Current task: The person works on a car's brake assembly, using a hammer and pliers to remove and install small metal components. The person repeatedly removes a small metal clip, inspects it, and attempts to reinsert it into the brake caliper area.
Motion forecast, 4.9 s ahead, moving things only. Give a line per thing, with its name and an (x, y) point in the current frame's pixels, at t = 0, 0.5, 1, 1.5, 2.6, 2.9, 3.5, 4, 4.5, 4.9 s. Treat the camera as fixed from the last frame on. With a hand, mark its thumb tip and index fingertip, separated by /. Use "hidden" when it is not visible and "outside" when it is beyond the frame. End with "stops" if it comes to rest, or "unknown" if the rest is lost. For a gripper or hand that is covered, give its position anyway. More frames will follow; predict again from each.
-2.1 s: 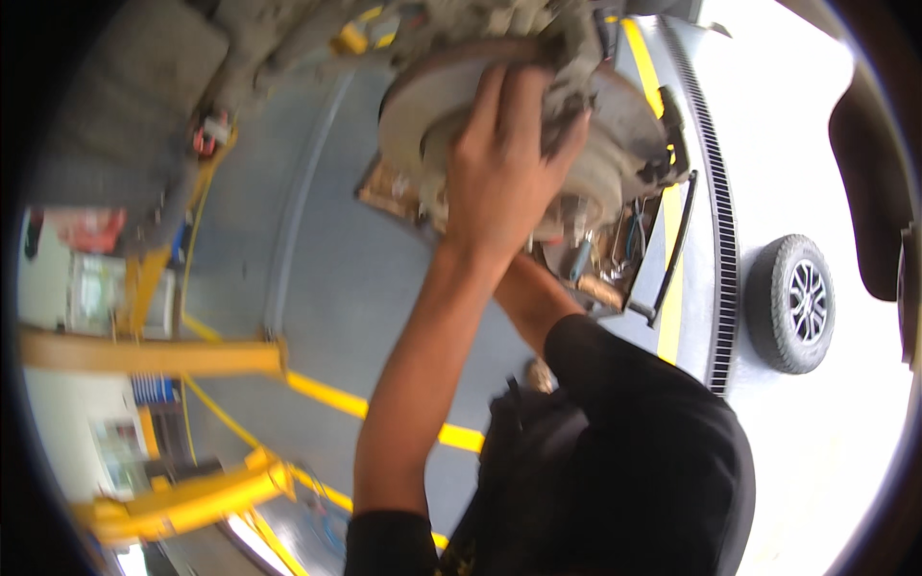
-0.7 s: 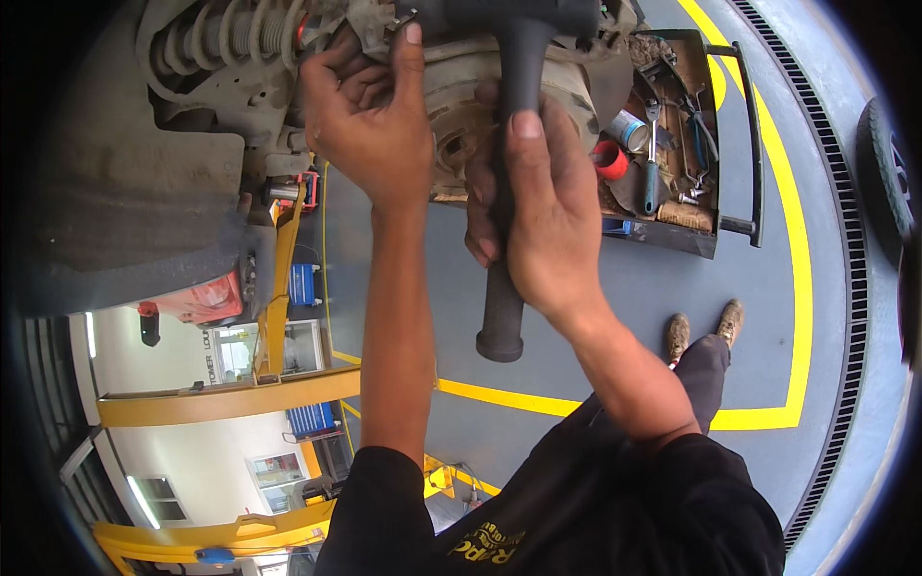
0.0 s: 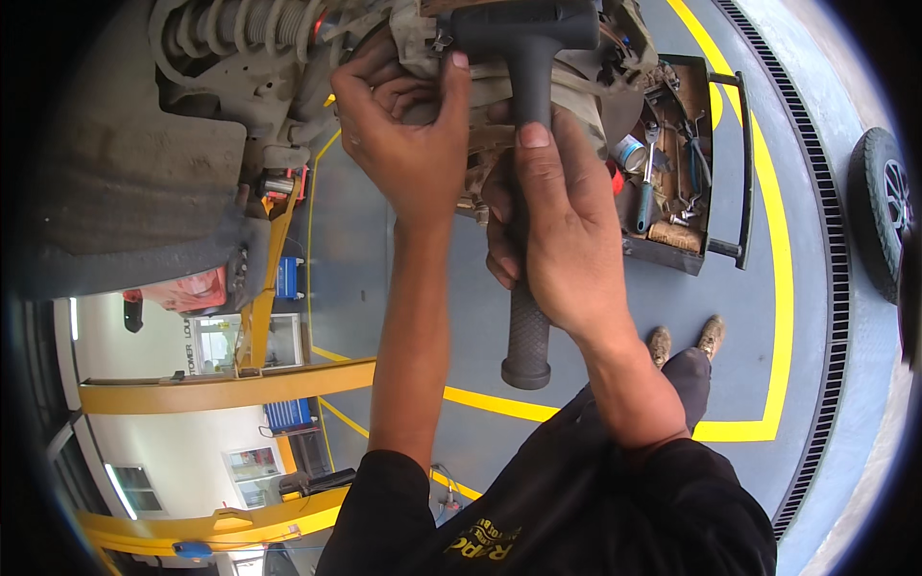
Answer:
black mallet hammer: (532, 127) (533, 122) (533, 121) (541, 114) (536, 114) (543, 113) (536, 111) (537, 62) (525, 67) (532, 58)
left hand: (459, 55)/(396, 54) (446, 54)/(418, 53) (446, 56)/(414, 61) (441, 58)/(414, 61) (446, 57)/(417, 58) (448, 61)/(422, 61) (448, 68)/(426, 57) (452, 72)/(437, 58) (468, 75)/(389, 32) (459, 74)/(386, 32)
right hand: (538, 123)/(493, 122) (541, 127)/(496, 122) (532, 139)/(503, 127) (562, 122)/(516, 118) (552, 117)/(502, 127) (556, 122)/(507, 129) (552, 115)/(508, 128) (463, 55)/(476, 67) (465, 37)/(473, 58) (466, 43)/(487, 70)

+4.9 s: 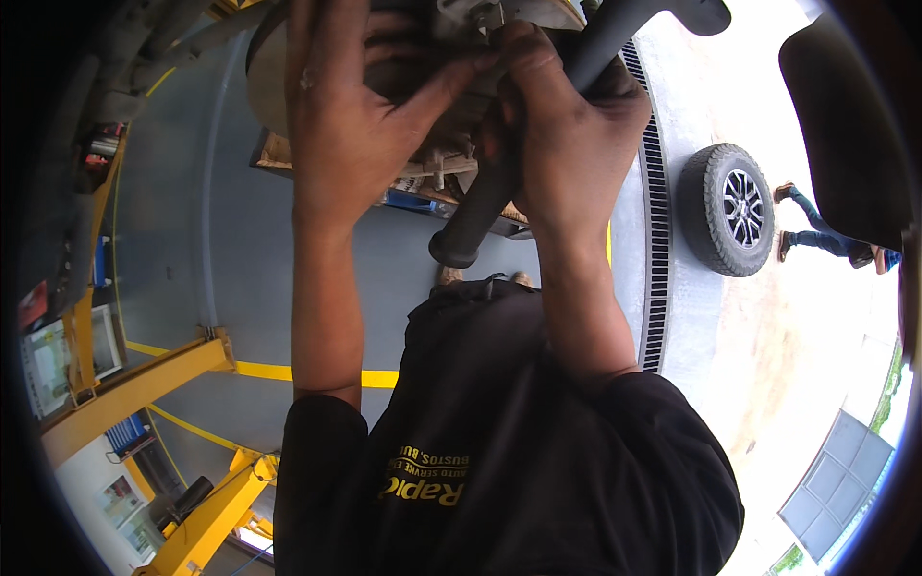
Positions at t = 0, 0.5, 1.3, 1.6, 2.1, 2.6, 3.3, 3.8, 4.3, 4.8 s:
black mallet hammer: (573, 75) (565, 59) (530, 198) (538, 190) (550, 37) (560, 27) (641, 109) (609, 169) (611, 168) (688, 227)
shiny metal brake clip: (490, 22) (483, 13) hidden hidden (469, 2) outside (615, 96) (588, 160) (576, 170) (653, 232)
dull metal brake clip: hidden hidden hidden hidden hidden hidden hidden (339, 105) (480, 192) (627, 222)
left hand: (471, 44)/outside (462, 32)/outside (492, 22)/outside unknown
right hand: (515, 23)/(506, 55) outside/(505, 10) outside/(504, 25) outside (487, 5)/(485, 19) outside/(502, 10) (650, 112)/(624, 98) (610, 171)/(598, 155) (604, 160)/(582, 162) (677, 224)/(649, 225)

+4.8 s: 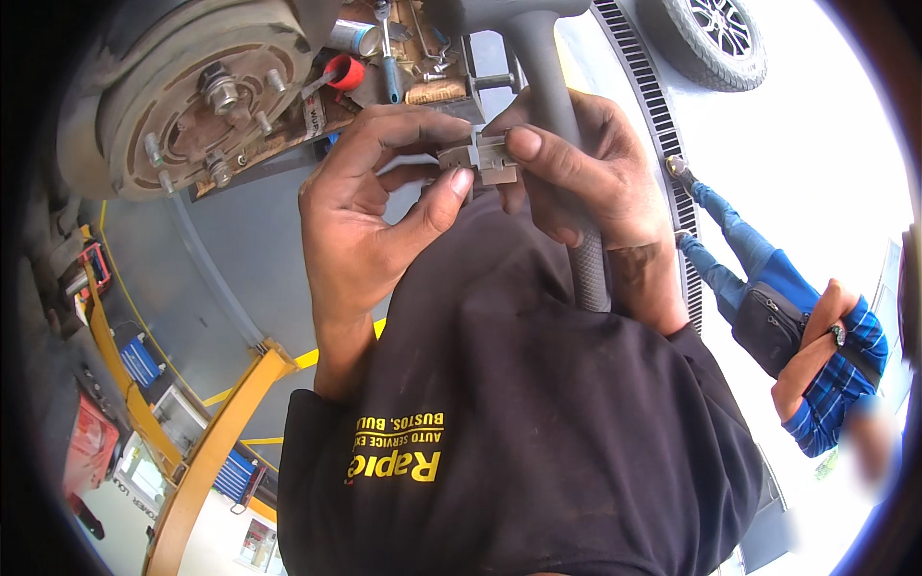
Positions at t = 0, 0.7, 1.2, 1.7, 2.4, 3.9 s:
black mallet hammer: (556, 115) (629, 124) (619, 146) (622, 149) (634, 141) (665, 152)
shiny metal brake clip: (496, 157) (574, 159) (575, 173) (583, 169) (593, 164) (623, 182)
dull metal brake clip: (457, 160) (538, 158) (542, 173) (552, 170) (567, 161) (601, 180)
left hand: (461, 175)/(448, 125) (544, 186)/(536, 119) (549, 198)/(541, 138) (557, 194)/(553, 138) (573, 184)/(567, 124) (602, 206)/(615, 140)
right hand: (518, 131)/(499, 140) (609, 131)/(575, 145) (602, 141)/(576, 168) (606, 137)/(587, 173) (621, 135)/(597, 157) (652, 155)/(629, 174)

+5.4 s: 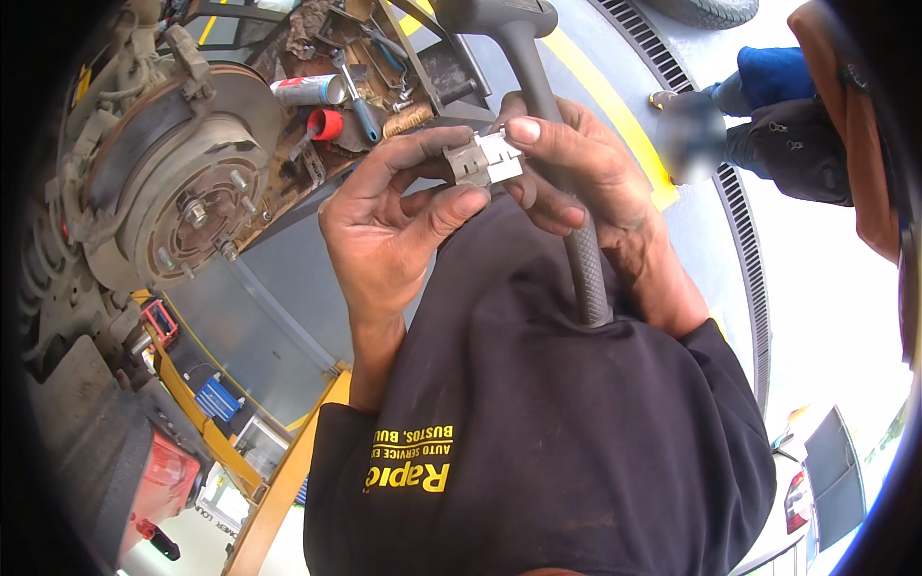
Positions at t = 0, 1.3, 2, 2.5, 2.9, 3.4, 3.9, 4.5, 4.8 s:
black mallet hammer: (545, 115) (552, 136) (546, 132) (497, 126) (428, 128) (342, 188) (343, 223) (365, 90) (358, 95)
shiny metal brake clip: (500, 157) (497, 160) (492, 163) (484, 165) (465, 138) (397, 166) (377, 199) (319, 199) (306, 190)
dull metal brake clip: (465, 164) (468, 164) (465, 166) (455, 172) (362, 180) (351, 145) hidden hidden hidden
left hand: (484, 193)/(450, 133) (488, 185)/(457, 137) (489, 190)/(461, 133) (478, 192)/(453, 142) (368, 184)/(362, 171) (354, 146)/(348, 139) (369, 210)/(373, 176) (316, 212)/(316, 181) (297, 204)/(301, 172)
right hand: (519, 119)/(511, 142) (509, 124)/(504, 162) (509, 127)/(502, 156) (493, 131)/(488, 148) (471, 117)/(475, 127) (403, 149)/(408, 157) (383, 184)/(387, 191) (387, 86)/(386, 51) (369, 58)/(375, 41)

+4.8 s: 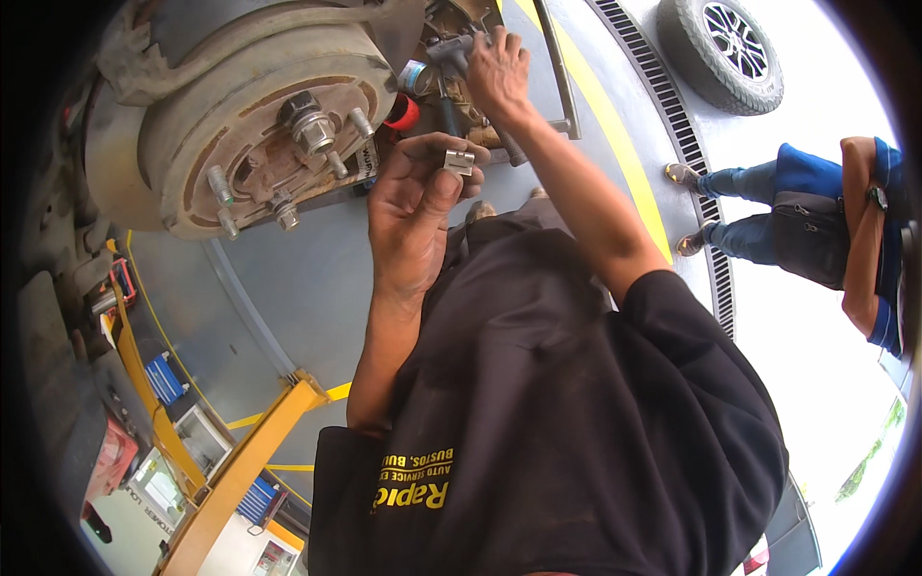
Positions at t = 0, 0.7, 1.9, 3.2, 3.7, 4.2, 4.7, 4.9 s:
blue-handled long-nose pliers: hidden (550, 60) (595, 243) hidden hidden hidden hidden hidden
shiny metal brake clip: (458, 163) (452, 124) (513, 111) (220, 67) (176, 44) stops
left hand: (447, 175)/(451, 140) (435, 138)/(447, 95) (501, 102)/(513, 71) (189, 106)/(203, 69) (162, 84)/(115, 103) (187, 57)/(125, 67) (203, 42)/(123, 63) (206, 39)/(123, 55)
right hand: (474, 57)/(483, 42) (552, 64)/(537, 69) (617, 282)/(572, 303) (257, 94)/(234, 19) (205, 31)/(193, 10) (197, 24)/(187, 11) (215, 6)/outside outside

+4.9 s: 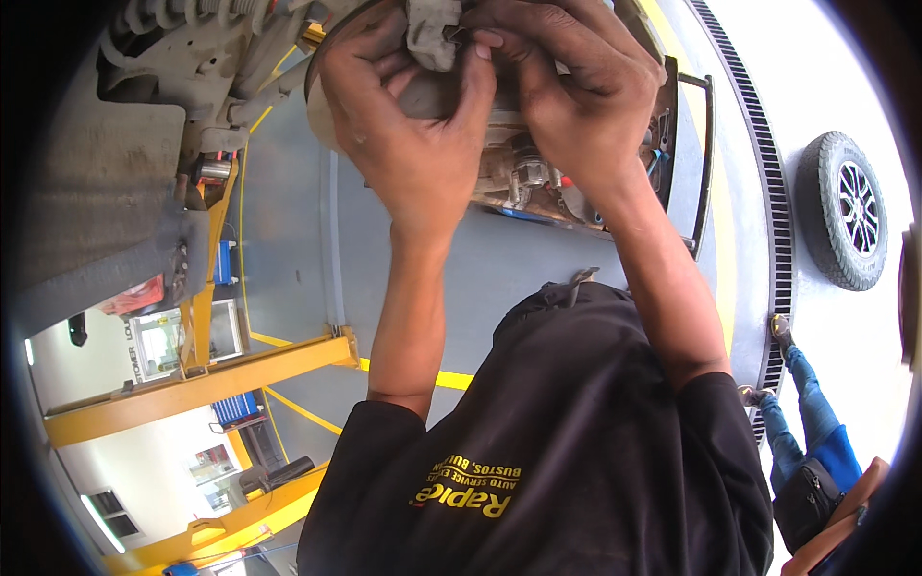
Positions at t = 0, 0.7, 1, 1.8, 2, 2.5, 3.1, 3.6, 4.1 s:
blue-handled long-nose pliers: hidden hidden hidden hidden hidden (661, 155) (666, 145) (697, 256) (681, 385)
shiny metal brake clip: (454, 33) (451, 35) (452, 33) (461, 32) (519, 121) (594, 282) (574, 309) (588, 282) (605, 284)
left hand: (477, 47)/(406, 7) (465, 49)/(392, 20) (461, 43)/(398, 22) (474, 44)/(406, 35) (510, 65)/(412, 24) (605, 290)/(601, 265) (582, 311)/(580, 288) (590, 287)/(596, 264) (601, 283)/(609, 261)
right hand: (519, 34)/(491, 11) (503, 35)/(488, 11) (481, 31)/(483, 12) (489, 28)/(486, 7) (530, 69)/(538, 45) (643, 222)/(639, 217) (653, 148)/(675, 148) (711, 319)/(693, 281) (692, 461)/(685, 444)

